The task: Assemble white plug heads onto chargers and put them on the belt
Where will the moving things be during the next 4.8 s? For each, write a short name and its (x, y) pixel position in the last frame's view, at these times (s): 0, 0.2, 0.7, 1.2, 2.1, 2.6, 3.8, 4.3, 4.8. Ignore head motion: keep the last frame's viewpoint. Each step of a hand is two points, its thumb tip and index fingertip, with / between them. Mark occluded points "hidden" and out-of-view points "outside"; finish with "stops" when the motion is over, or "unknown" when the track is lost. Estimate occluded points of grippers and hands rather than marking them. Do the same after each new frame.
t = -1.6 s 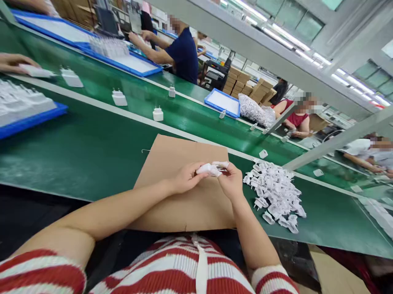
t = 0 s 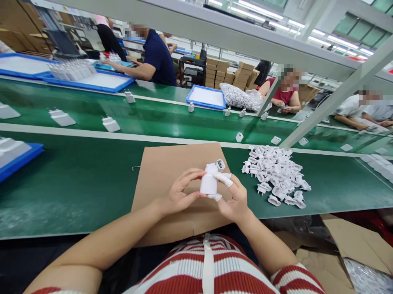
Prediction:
white charger body: (208, 185) (206, 182) (201, 169) (180, 130) (125, 128) stops
white charger body: (239, 137) (239, 137) (239, 137) (239, 137) (235, 167) (207, 184) (196, 184) (205, 186) (223, 189)
white plug head: (209, 176) (207, 171) (201, 160) (180, 126) (122, 123) stops
white plug head: hidden hidden hidden (254, 162) (255, 169) (213, 182) (199, 183) (209, 183) (222, 185)
left hand: (203, 192)/(206, 172) (201, 189)/(203, 171) (203, 169)/(200, 155) (184, 133)/(176, 123) (222, 175)/(215, 167) (216, 188)/(214, 183) (213, 188)/(216, 181) (215, 187)/(216, 178) (214, 188)/(215, 185)
right hand: (213, 191)/(214, 173) (212, 188)/(210, 171) (229, 177)/(228, 163) (246, 171)/(243, 162) (239, 169)/(238, 165) (223, 180)/(216, 178) (223, 180)/(218, 183) (221, 181)/(217, 182) (219, 180)/(218, 172)

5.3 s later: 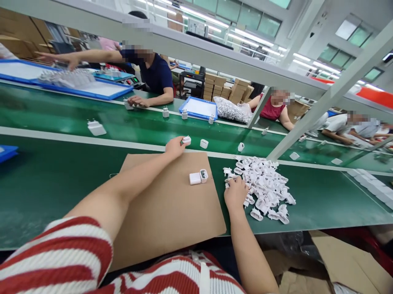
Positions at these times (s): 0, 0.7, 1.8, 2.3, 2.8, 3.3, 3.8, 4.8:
white charger body: (186, 142) (62, 134) stops
white charger body: (204, 144) (197, 142) (162, 200) (155, 199) (156, 207) (175, 138) (115, 137) (115, 137)
white charger body: (241, 147) (241, 147) (241, 147) (241, 147) (241, 147) (241, 147) (194, 139) (171, 196)
white plug head: (187, 139) (57, 129) stops
white plug head: hidden (223, 181) (159, 198) (152, 198) (160, 205) (175, 135) (110, 136) (110, 136)
white plug head: hidden hidden hidden hidden hidden (216, 173) (211, 168) (163, 197)
left hand: (188, 143)/(186, 140) (199, 144)/(199, 140) (189, 202)/(190, 196) (188, 201)/(189, 197) (189, 203)/(190, 196) (183, 142)/(181, 138) (200, 142)/(195, 140) (191, 198)/(187, 197)
right hand: (231, 187)/(227, 183) (226, 188)/(220, 181) (202, 191)/(198, 186) (195, 195)/(186, 195) (191, 193)/(187, 182) (224, 178)/(219, 171) (215, 169)/(218, 161) (198, 193)/(187, 189)

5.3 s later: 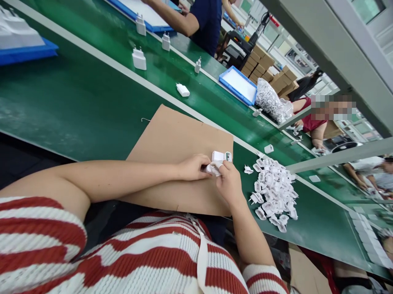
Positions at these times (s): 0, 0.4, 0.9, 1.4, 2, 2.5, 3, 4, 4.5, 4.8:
white charger body: (209, 169) (215, 173) (229, 134) (167, 71) stops
white charger body: (218, 157) (218, 157) (218, 157) (218, 157) (212, 166) (210, 165) (207, 164) (204, 163) (207, 165) (212, 171)
white plug head: (215, 168) (220, 173) (229, 129) (168, 63) stops
white plug head: hidden hidden hidden (259, 173) (256, 183) (228, 169) (229, 168) (207, 161) (215, 166) (223, 174)
left hand: (213, 176)/(209, 173) (214, 176)/(210, 174) (219, 137)/(217, 131) (221, 126)/(219, 118) (210, 170)/(212, 165) (212, 173)/(208, 164) (206, 178)/(211, 156) (209, 172)/(201, 167) (209, 172)/(200, 168) (206, 171)/(208, 165)
right hand: (220, 174)/(211, 167) (219, 175)/(213, 172) (247, 177)/(247, 170) (244, 168)/(246, 168) (242, 172)/(242, 167) (224, 165)/(223, 159) (227, 165)/(230, 161) (215, 167)/(207, 161) (214, 171)/(207, 163) (216, 172)/(210, 168)

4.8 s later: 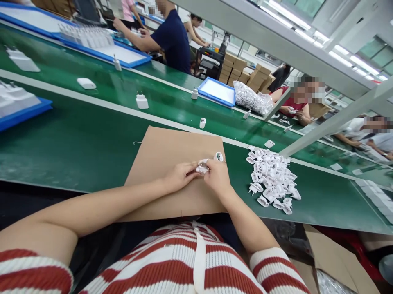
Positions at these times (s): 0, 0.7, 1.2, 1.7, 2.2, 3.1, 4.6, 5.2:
white charger body: (201, 169) (188, 112) (134, 92) stops
white charger body: (203, 123) (203, 123) (193, 113) (202, 150) (204, 161) (190, 157) hidden (161, 105)
white charger body: (270, 144) (270, 144) (270, 144) (270, 144) (270, 144) (270, 144) (270, 144) (221, 132)
white plug head: (204, 167) (190, 107) (132, 86) stops
white plug head: hidden hidden (249, 144) (235, 150) (217, 154) (196, 156) hidden (161, 99)
white plug head: hidden hidden hidden hidden hidden hidden (253, 146) (255, 139)
left hand: (199, 173)/(201, 167) (185, 119)/(183, 117) (190, 120)/(184, 112) (198, 154)/(197, 153) (206, 171)/(203, 164) (205, 169)/(199, 169) unknown
right hand: (209, 171)/(202, 169) (250, 161)/(249, 156) (243, 148)/(240, 146) (232, 152)/(228, 150) (218, 157)/(217, 155) (207, 163)/(201, 160) (248, 158)/(245, 152) (233, 151)/(235, 146)

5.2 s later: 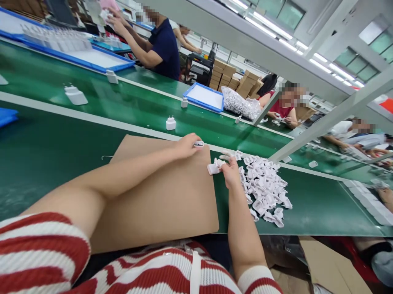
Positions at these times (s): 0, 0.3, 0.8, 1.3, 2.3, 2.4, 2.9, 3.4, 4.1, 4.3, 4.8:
white charger body: (198, 145) (181, 179) (161, 178) (157, 179) (182, 125) (176, 123) (129, 113) stops
white charger body: (213, 169) (213, 169) (213, 169) (213, 169) (213, 169) (213, 169) (212, 172) (186, 174) stops
white plug head: (220, 163) (190, 173) (155, 177) (157, 177) (181, 121) (175, 119) (127, 107) stops
white plug head: hidden hidden hidden hidden (233, 161) (231, 161) (224, 156) (203, 166) (196, 173) (196, 172) (192, 171)
left hand: (200, 149)/(201, 144) (191, 182)/(189, 171) (188, 180)/(184, 179) (188, 180)/(184, 179) (185, 130)/(179, 121) (193, 131)/(186, 120) (209, 178)/(213, 170) (190, 183)/(186, 174) (188, 181)/(184, 178) stops
right hand: (218, 161)/(221, 155) (199, 169)/(200, 164) (193, 176)/(185, 174) (194, 175)/(185, 174) (232, 168)/(231, 161) (231, 167)/(230, 159) (224, 158)/(227, 151) (196, 169)/(198, 165) (193, 176)/(185, 174) (193, 175)/(185, 175) (192, 177)/(188, 177)

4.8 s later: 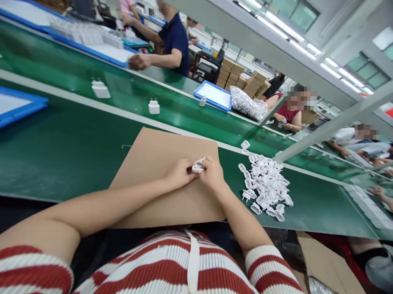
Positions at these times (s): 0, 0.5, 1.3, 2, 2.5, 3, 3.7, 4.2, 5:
white charger body: (196, 169) (191, 143) (171, 120) stops
white charger body: (245, 145) (245, 145) (245, 145) (211, 162) (203, 162) (201, 161) (200, 160) (201, 162) (199, 129)
white plug head: (199, 166) (192, 140) (171, 115) stops
white plug head: hidden hidden (227, 158) (220, 159) (209, 160) (207, 160) (207, 160) (206, 161) (196, 126)
left hand: (199, 174)/(194, 173) (199, 148)/(197, 144) (225, 144)/(231, 132) (206, 166)/(206, 160) (206, 168)/(203, 165) (206, 168)/(200, 166) (206, 168)/(199, 167) (205, 168)/(202, 167) (195, 132)/(194, 129)
right hand: (203, 170)/(199, 170) (237, 169)/(240, 163) (226, 161)/(225, 154) (219, 159)/(221, 151) (208, 160)/(207, 156) (208, 162)/(203, 159) (207, 162)/(204, 159) (210, 165)/(208, 167) (240, 174)/(239, 167)

